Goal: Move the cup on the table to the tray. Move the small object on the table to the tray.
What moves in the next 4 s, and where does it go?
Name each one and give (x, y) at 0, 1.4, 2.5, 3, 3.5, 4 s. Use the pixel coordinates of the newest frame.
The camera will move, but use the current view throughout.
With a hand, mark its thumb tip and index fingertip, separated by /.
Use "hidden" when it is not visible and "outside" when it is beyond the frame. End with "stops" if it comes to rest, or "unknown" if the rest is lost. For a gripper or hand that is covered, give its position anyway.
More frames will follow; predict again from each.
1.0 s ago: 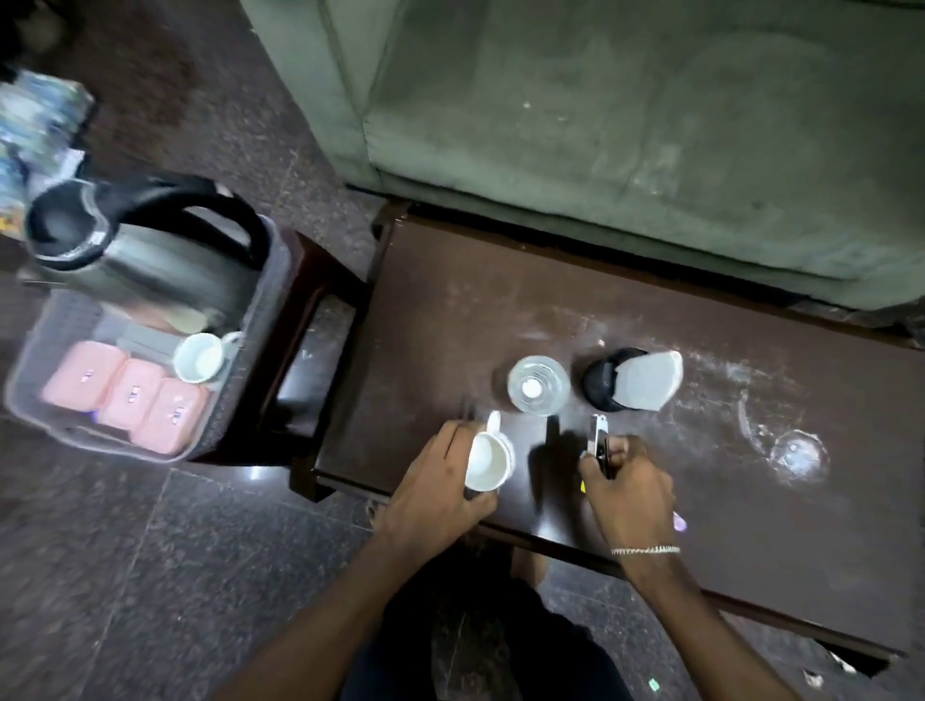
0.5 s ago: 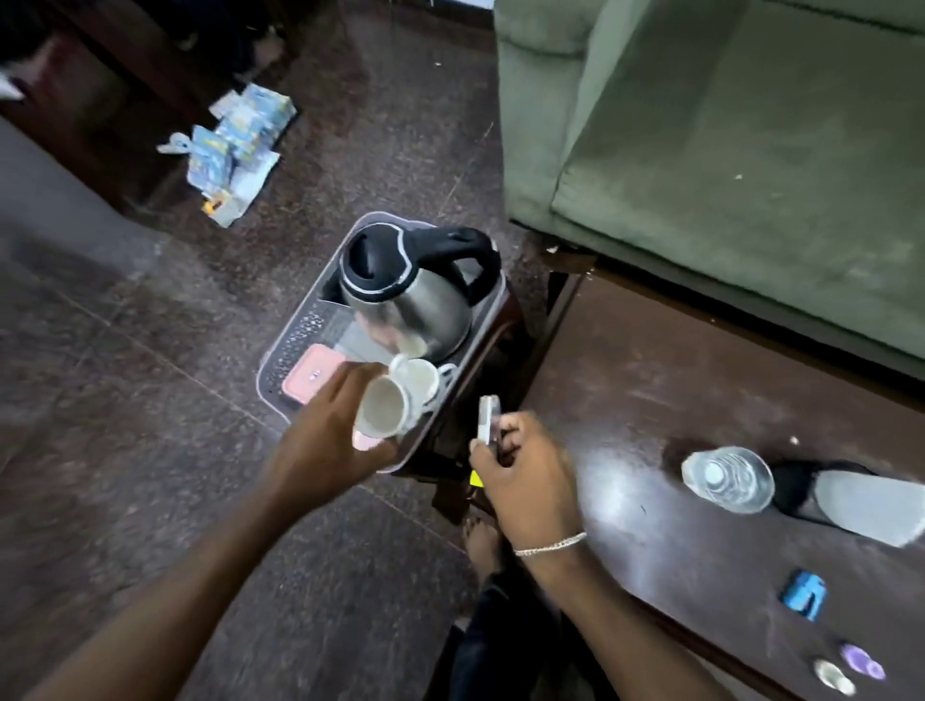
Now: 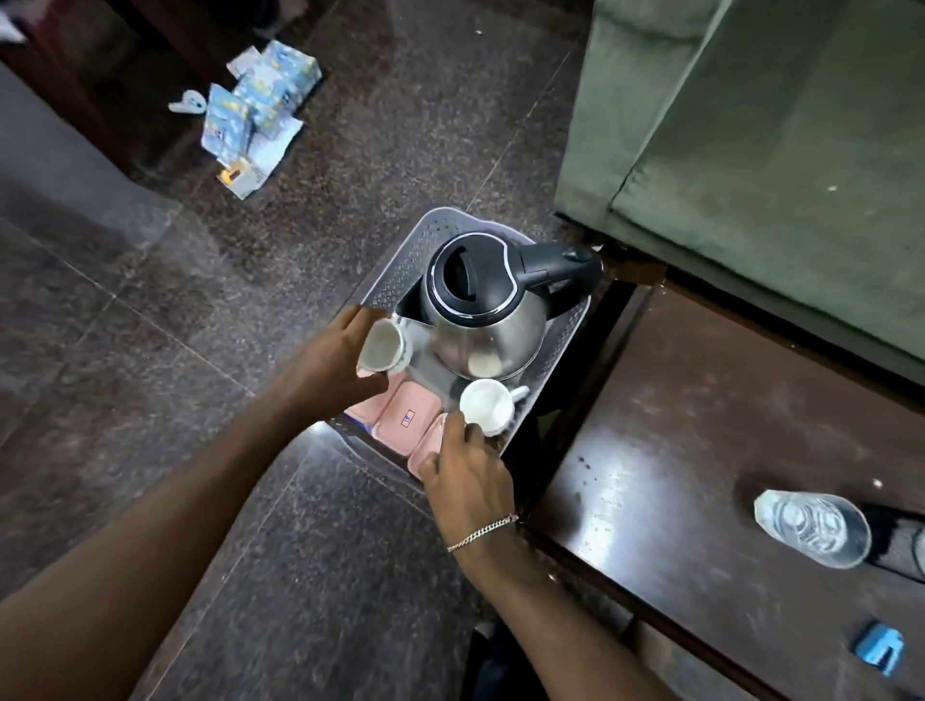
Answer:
white cup: (383, 347) (404, 336) hidden hidden hidden (397, 336)
silver and yellow stapler: hidden (441, 436) (442, 461) stops
small blue stapler: (879, 648) (879, 648) (879, 648) (891, 652) (866, 631) (707, 505)
small cream bottle: outside outside outside outside outside (751, 544)
left hand: (378, 386)/(383, 323) (402, 364)/(401, 294) (847, 657)/(851, 596) (918, 691)/(874, 630) (879, 657)/(847, 614) (720, 533)/(689, 516)
right hand: (429, 450)/(449, 420) (417, 444)/(451, 427) (899, 684)/outside outside outside (748, 559)/(760, 551)

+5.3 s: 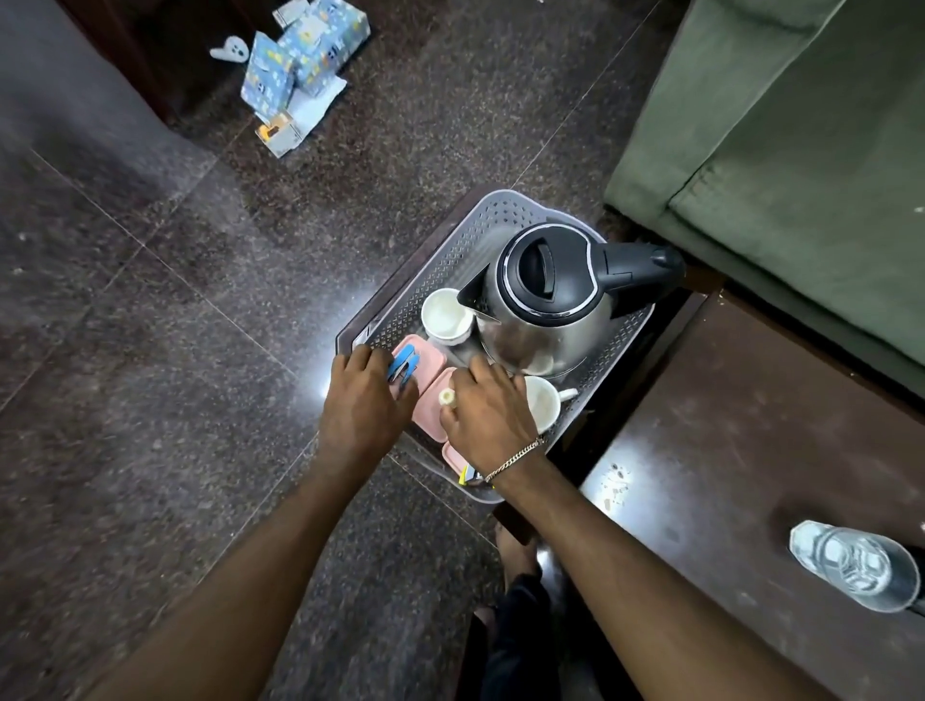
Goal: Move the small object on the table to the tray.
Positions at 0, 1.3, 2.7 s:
small blue stapler: (403, 366) hidden (477, 415)
small cream bottle: (447, 396) (476, 416) (476, 416)
left hand: (408, 383)/(387, 370) outside (790, 630)/(792, 572)
right hand: (445, 405)/(457, 381) outside (807, 610)/(820, 599)

